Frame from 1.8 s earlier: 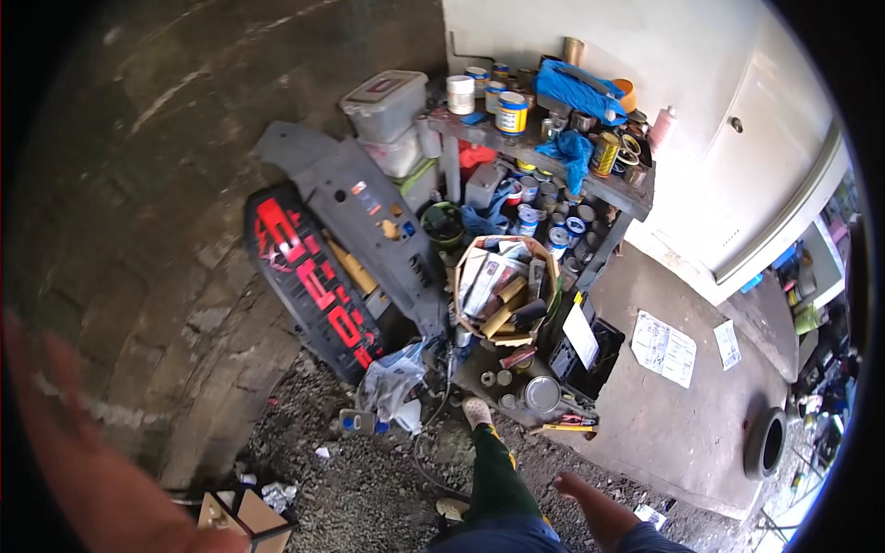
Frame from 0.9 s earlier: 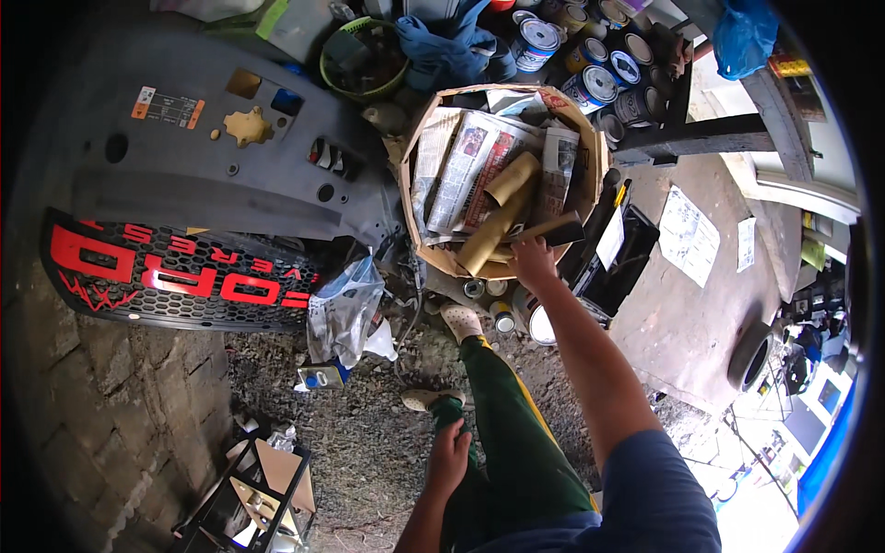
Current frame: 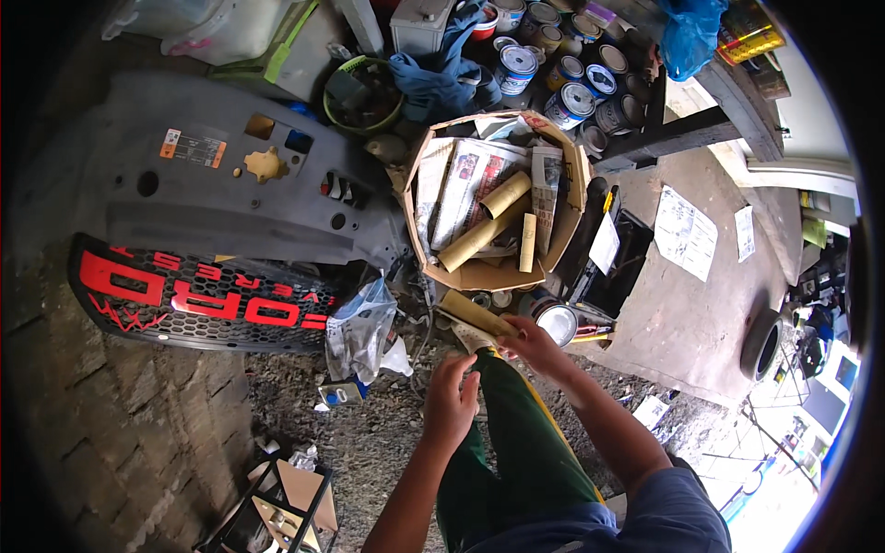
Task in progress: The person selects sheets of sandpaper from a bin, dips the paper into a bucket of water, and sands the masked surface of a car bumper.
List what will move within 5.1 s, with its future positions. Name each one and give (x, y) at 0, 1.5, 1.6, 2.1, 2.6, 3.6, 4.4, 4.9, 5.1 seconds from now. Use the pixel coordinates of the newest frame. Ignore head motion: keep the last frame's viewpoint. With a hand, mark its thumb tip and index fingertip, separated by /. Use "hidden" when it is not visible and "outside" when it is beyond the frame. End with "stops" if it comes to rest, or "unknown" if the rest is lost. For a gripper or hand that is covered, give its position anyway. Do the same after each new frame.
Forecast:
folded newspaper: (473, 187) (526, 208) (525, 211) (523, 214) (491, 210) (463, 198) stops
long yellow sandpaper roll: (481, 235) (481, 235) (481, 235) (481, 235) (441, 186) (469, 202) (508, 216) (506, 207) (506, 206)
yellow and black sandpaper sheet: hidden hidden hidden hidden hidden hidden (477, 188) (465, 166) (442, 186)
left hand: (477, 373)/(474, 356) (480, 418)/(473, 407) (479, 420)/(473, 409) (481, 419)/(476, 409) (475, 421)/(469, 412) (479, 425)/(473, 415) (471, 257)/(465, 249) (474, 187)/(456, 178) (453, 197)/(437, 184)
right hand: (501, 334)/(503, 318) (502, 236)/(503, 234) (502, 237)/(503, 235) (484, 229)/(481, 226) (451, 210)/(453, 211) (478, 203)/(476, 191) (507, 224)/(506, 211) (499, 221)/(499, 204) (497, 218)/(500, 208)

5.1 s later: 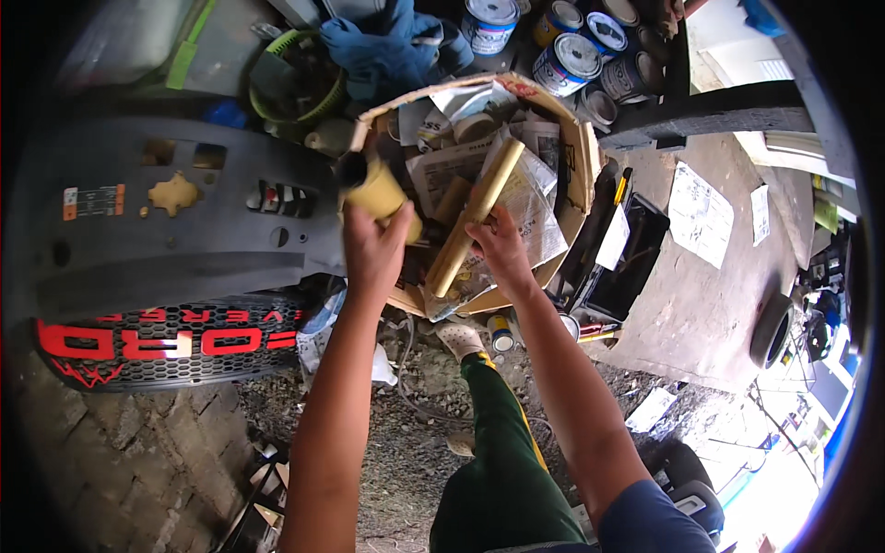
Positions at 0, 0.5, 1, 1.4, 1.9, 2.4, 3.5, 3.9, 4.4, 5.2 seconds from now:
long yellow sandpaper roll: (476, 217) (430, 344) hidden hidden hidden hidden hidden hidden hidden hidden
yellow and black sandpaper sheet: (379, 196) (318, 521) outside outside outside outside outside outside outside outside
left hand: (399, 208)/(376, 190) (287, 506)/(301, 484) outside outside outside outside outside outside outside outside
right hand: (468, 225)/(473, 208) (404, 460)/(403, 435) outside outside outside outside outside outside outside outside

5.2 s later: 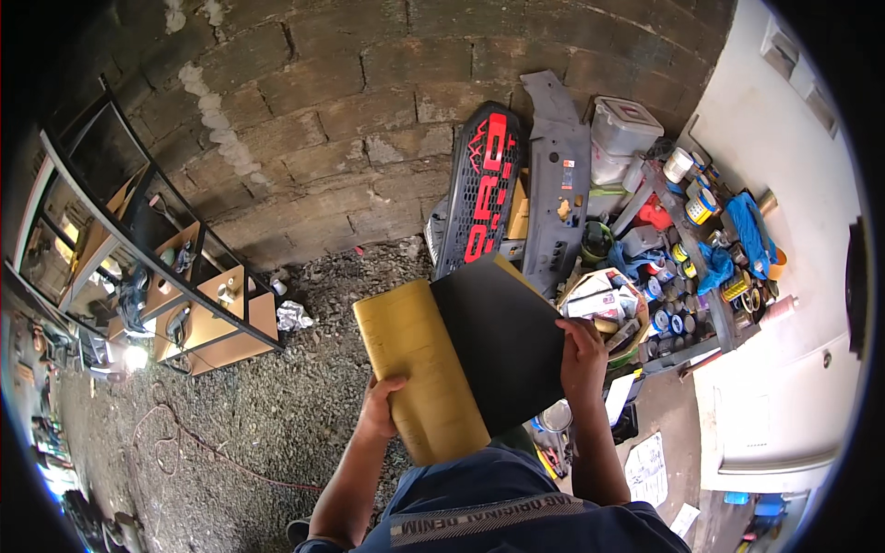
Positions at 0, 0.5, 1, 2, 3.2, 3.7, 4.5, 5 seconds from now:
yellow and black sandpaper sheet: (419, 373) (387, 362) (444, 295) (616, 276) (539, 229) (547, 226) (528, 249) (518, 237)
second yellow and black sandpaper sheet: (501, 343) (592, 309) (587, 293) (607, 309) stops
left hand: (399, 381)/(411, 359) (367, 367)/(392, 343) (426, 278)/(447, 276) (600, 274)/(620, 249) (494, 250)/(492, 246) (503, 234)/(501, 239) (471, 227)/(480, 222) (527, 240)/(537, 209)
right hand: (571, 333)/(563, 324) (600, 306)/(595, 293) (620, 257)/(603, 252) (627, 272)/(621, 268) (581, 223)/(583, 224) (598, 224)/(599, 223) (588, 229)/(580, 218) (561, 253)/(552, 233)

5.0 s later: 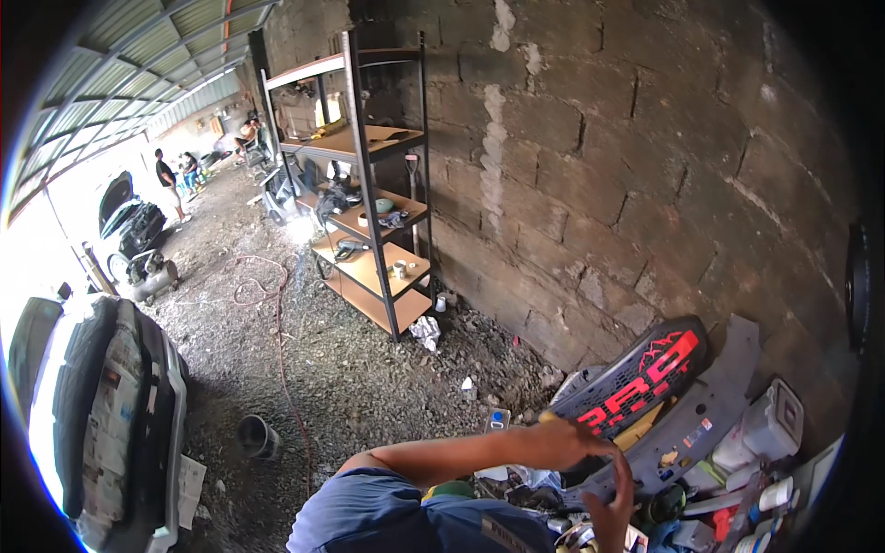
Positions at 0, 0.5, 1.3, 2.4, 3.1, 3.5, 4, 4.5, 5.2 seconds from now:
yellow and black sandpaper sheet: (578, 449) (594, 480) (595, 475) (572, 472) (578, 466) (584, 460) (578, 461) (562, 446) (562, 434)
left hand: (581, 457)/(613, 444) (584, 448)/(591, 442) (605, 422)/(607, 428) (612, 429)/(613, 434) (607, 414)/(608, 422) (602, 403)/(604, 411) (590, 392)/(590, 402) (564, 377)/(561, 385) (552, 360)/(552, 368)
right hand: (595, 489)/(607, 469) (612, 474)/(614, 471) (626, 469)/(627, 461) (636, 487)/(625, 482) (606, 486)/(606, 505) (596, 484)/(595, 501) (587, 482)/(582, 492) (564, 488)/(561, 500) (565, 490)/(557, 500)

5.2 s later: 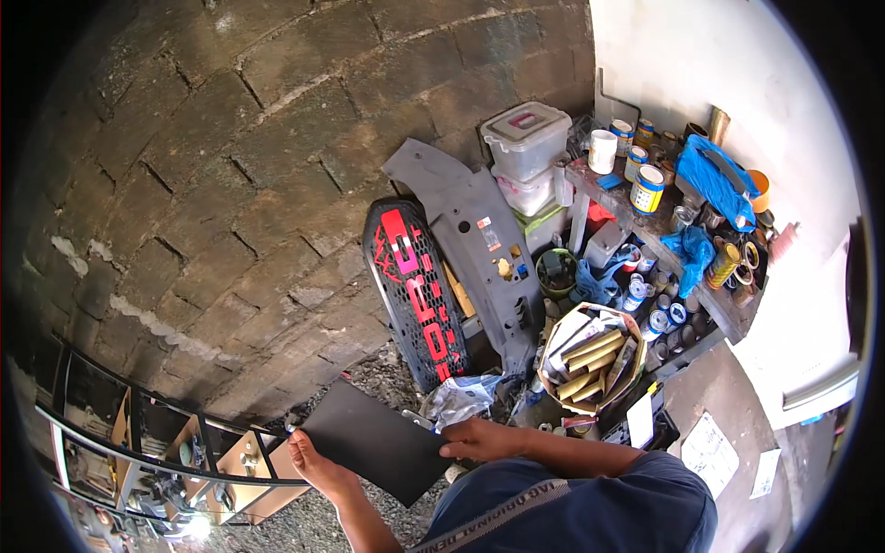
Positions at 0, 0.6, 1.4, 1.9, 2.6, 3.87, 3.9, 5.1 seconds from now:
yellow and black sandpaper sheet: (376, 442) (375, 443) (430, 443) (438, 444) (427, 550) outside outside outside
left hand: (296, 433)/(306, 433) (295, 444)/(302, 437) (362, 443)/(369, 427) (387, 451)/(387, 449) (410, 544)/(407, 541) outside outside outside
right hand: (441, 452)/(458, 452) (445, 444)/(454, 451) (478, 397)/(487, 405) (475, 403)/(470, 397) (419, 543)/(418, 536) outside outside outside

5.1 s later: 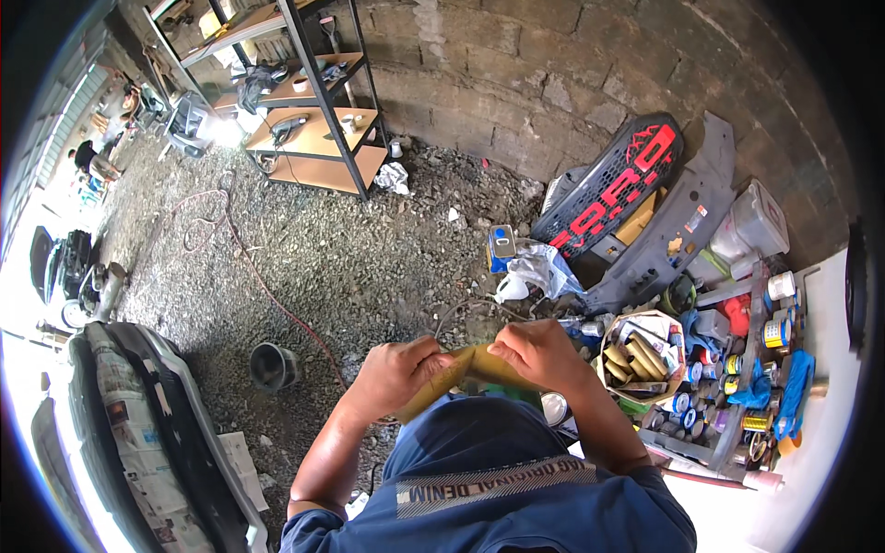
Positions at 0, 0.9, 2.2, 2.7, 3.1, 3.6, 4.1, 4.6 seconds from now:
yellow and black sandpaper sheet: (463, 371) (415, 345) (417, 332) (346, 299) (419, 322) (499, 343) (502, 350) (474, 341)
torn half sheet of sandpaper: hidden (479, 304) (512, 321) (584, 278) (498, 358) (520, 336) (522, 369) (650, 354)
left hand: (449, 363)/(435, 361) (374, 311)/(411, 307) (370, 321)/(393, 313) (304, 306)/(328, 292) (397, 320)/(385, 292) (496, 348)/(495, 321) (503, 361)/(503, 339) (481, 353)/(472, 319)
right hand: (492, 353)/(507, 346) (509, 317)/(495, 296) (555, 293)/(532, 291) (610, 286)/(605, 273) (510, 352)/(514, 334) (517, 337)/(515, 322) (522, 339)/(509, 328) (656, 372)/(641, 373)

